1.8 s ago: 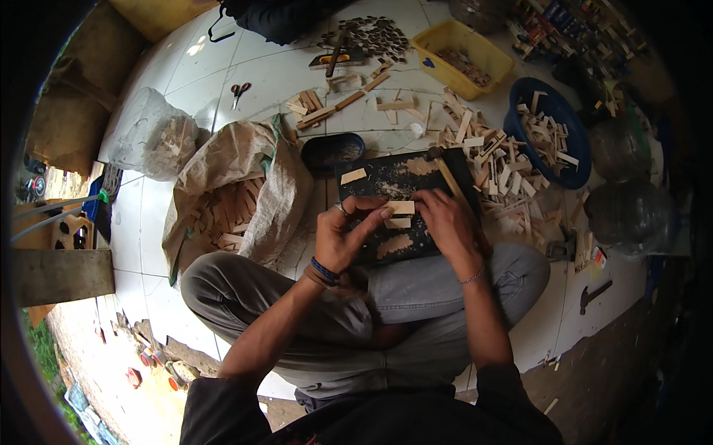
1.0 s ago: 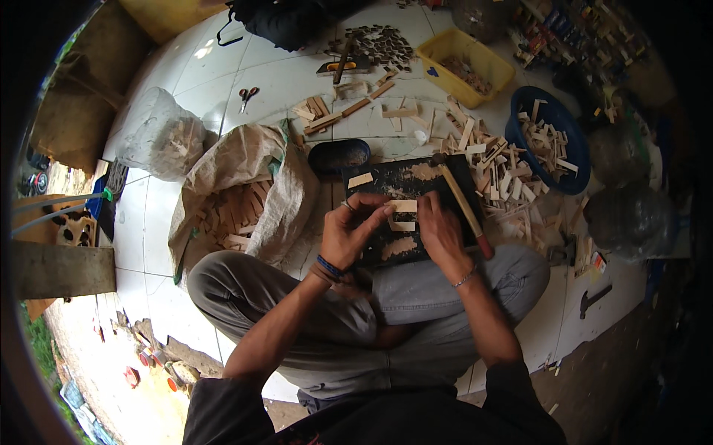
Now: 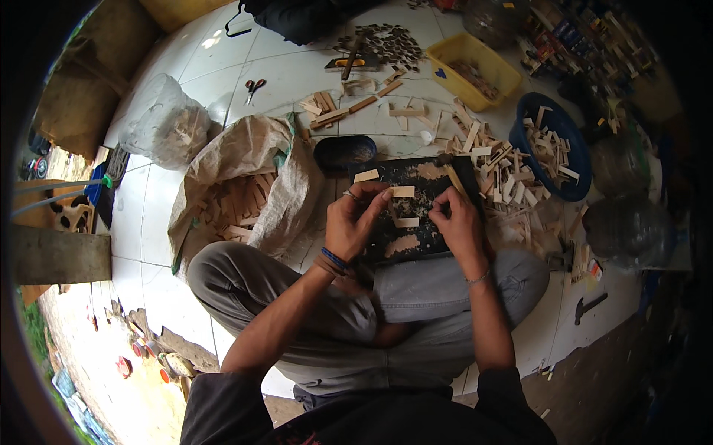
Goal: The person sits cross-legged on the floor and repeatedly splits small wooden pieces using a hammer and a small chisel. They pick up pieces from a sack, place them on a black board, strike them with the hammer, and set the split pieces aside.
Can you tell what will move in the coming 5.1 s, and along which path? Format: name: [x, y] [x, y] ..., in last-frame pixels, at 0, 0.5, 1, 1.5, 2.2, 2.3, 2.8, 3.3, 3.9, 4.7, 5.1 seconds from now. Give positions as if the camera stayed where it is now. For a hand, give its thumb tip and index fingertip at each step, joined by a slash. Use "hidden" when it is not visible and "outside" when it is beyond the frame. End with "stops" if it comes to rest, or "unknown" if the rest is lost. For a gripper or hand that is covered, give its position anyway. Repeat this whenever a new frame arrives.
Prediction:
U-shaped wooden slat assembly: [401, 194] [418, 217] [417, 221] [411, 218] [409, 218] [409, 218] [409, 219] [411, 216] [415, 216] stops
left hand: [387, 196]/[384, 190] [406, 221]/[401, 209] [413, 229]/[409, 208] [418, 228]/[412, 207] [418, 227]/[412, 207] [419, 228]/[412, 207] [419, 227]/[413, 207] stops
right hand: [434, 208]/[441, 202] [439, 204]/[436, 190] [435, 213]/[431, 205] [427, 212]/[427, 209] [426, 213]/[425, 208] [425, 214]/[424, 208] [425, 215]/[423, 207] [428, 217]/[423, 204] [433, 210]/[428, 207] stops

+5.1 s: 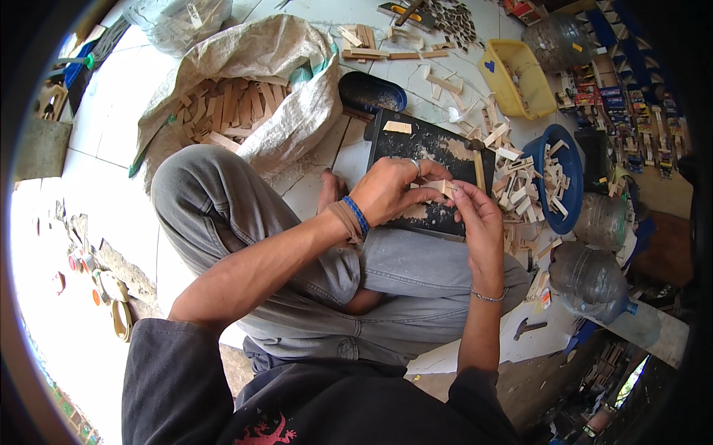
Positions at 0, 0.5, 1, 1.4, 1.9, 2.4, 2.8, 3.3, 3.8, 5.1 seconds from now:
wooden-handled hammer: [480, 170] [480, 170] [480, 170] [480, 170] [480, 170] [483, 189] [478, 232] [463, 232] [486, 235] [473, 165]
U-shaped wooden slat assembly: [438, 187] [436, 188] [434, 187] [432, 187] [447, 199] [445, 199] [445, 198] [441, 197] [445, 198] [435, 189]
left hand: [441, 197]/[444, 174] [445, 201]/[448, 175] [447, 194]/[449, 182] [444, 194]/[447, 186] [436, 196]/[438, 191] [433, 195]/[434, 192] [433, 196]/[434, 191] [433, 195]/[433, 190] [430, 195]/[433, 190] [428, 198]/[428, 181]
right hand: [455, 190]/[448, 183] [455, 189]/[449, 182] [454, 190]/[448, 182] [454, 190]/[447, 182] [461, 188]/[454, 184] [480, 218]/[486, 213] [474, 284]/[487, 253] [466, 286]/[480, 254] [469, 286]/[489, 258] [455, 190]/[443, 207]

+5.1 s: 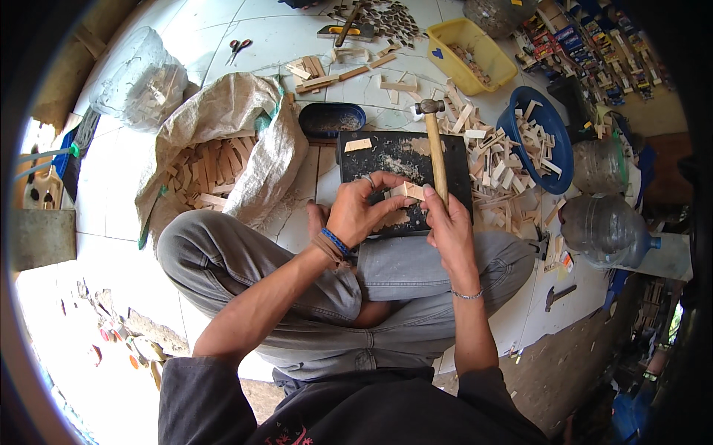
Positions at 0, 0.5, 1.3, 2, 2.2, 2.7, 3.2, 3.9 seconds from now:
wooden-handled hammer: [437, 158] [437, 158] [456, 218] [444, 221] [444, 218] [447, 220] [477, 211] [478, 194]
left hand: [404, 202]/[401, 186] [407, 205]/[403, 184] [413, 204]/[407, 190] [410, 204]/[406, 188] [408, 204]/[404, 183] [404, 200]/[401, 172] [403, 199]/[397, 175] [400, 183]/[383, 150]
right hand: [428, 187]/[423, 206] [427, 187]/[423, 205] [468, 269]/[474, 234] [458, 267]/[463, 233] [455, 266]/[460, 232] [462, 268]/[469, 237] [472, 269]/[487, 237] [475, 229]/[492, 201]

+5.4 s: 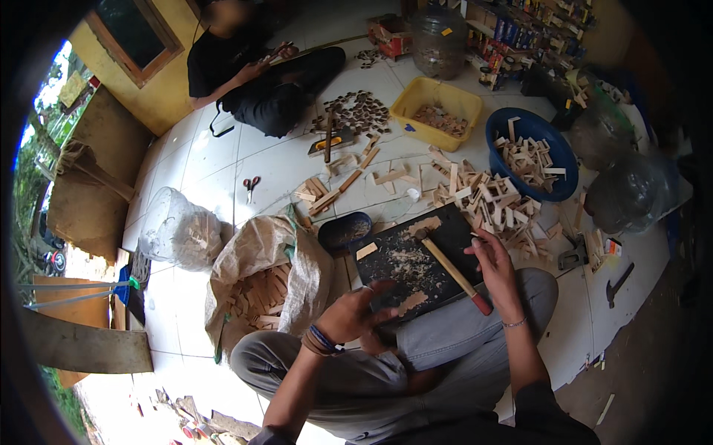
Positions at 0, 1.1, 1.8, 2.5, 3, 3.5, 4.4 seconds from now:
right hand: [478, 241]/[474, 235] [464, 260]/[463, 256] stops

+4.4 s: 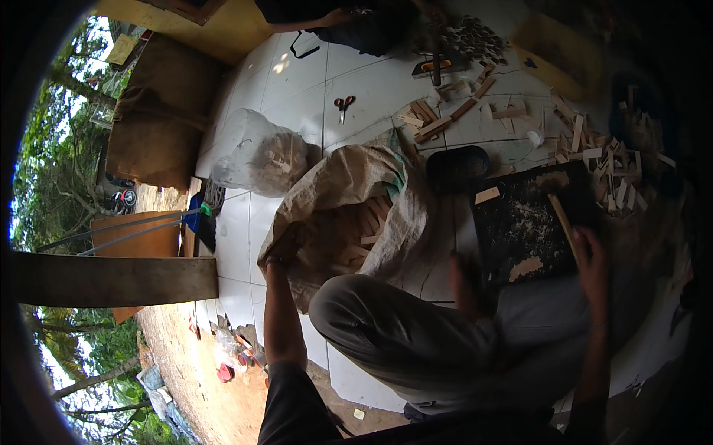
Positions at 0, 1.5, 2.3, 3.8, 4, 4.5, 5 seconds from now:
handful of short wooden slats: hidden hidden hidden hidden hidden [337, 200] [503, 186]
right hand: [579, 234]/[576, 230] [578, 235]/[577, 231] [577, 233]/[576, 229] [579, 233]/[578, 230] [579, 234]/[578, 230] [575, 232]/[575, 226] [560, 239]/[568, 227]

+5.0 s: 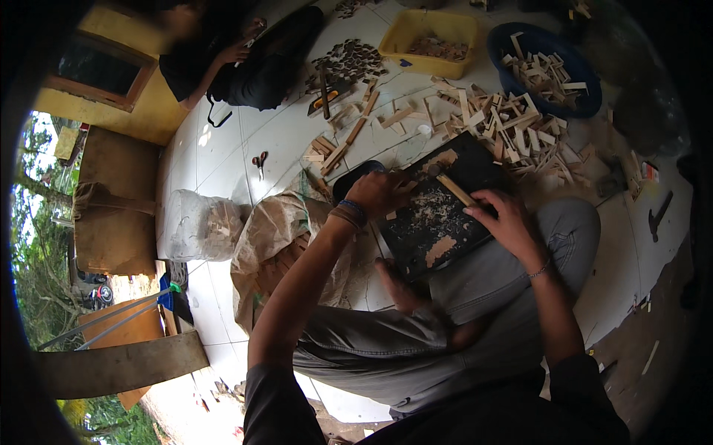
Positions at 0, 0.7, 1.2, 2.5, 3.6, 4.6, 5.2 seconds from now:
bunch of wooden strips: hidden hidden hidden [243, 271] [433, 231] [391, 230] [420, 259]
small flat wooden slat: hidden [408, 219] [408, 219] [415, 211] [412, 213] [419, 215] [426, 227]
left hand: [411, 199]/[405, 176] [382, 187]/[389, 173] [296, 286]/[292, 276] [232, 273]/[237, 256] [439, 234]/[430, 208] [402, 216]/[398, 214] [425, 229]/[443, 230]
right hand: [469, 211]/[476, 197] [475, 207]/[482, 187] [488, 195]/[491, 181] [429, 215]/[417, 201] [464, 242]/[456, 222] [435, 212]/[432, 201] [444, 221]/[439, 209]

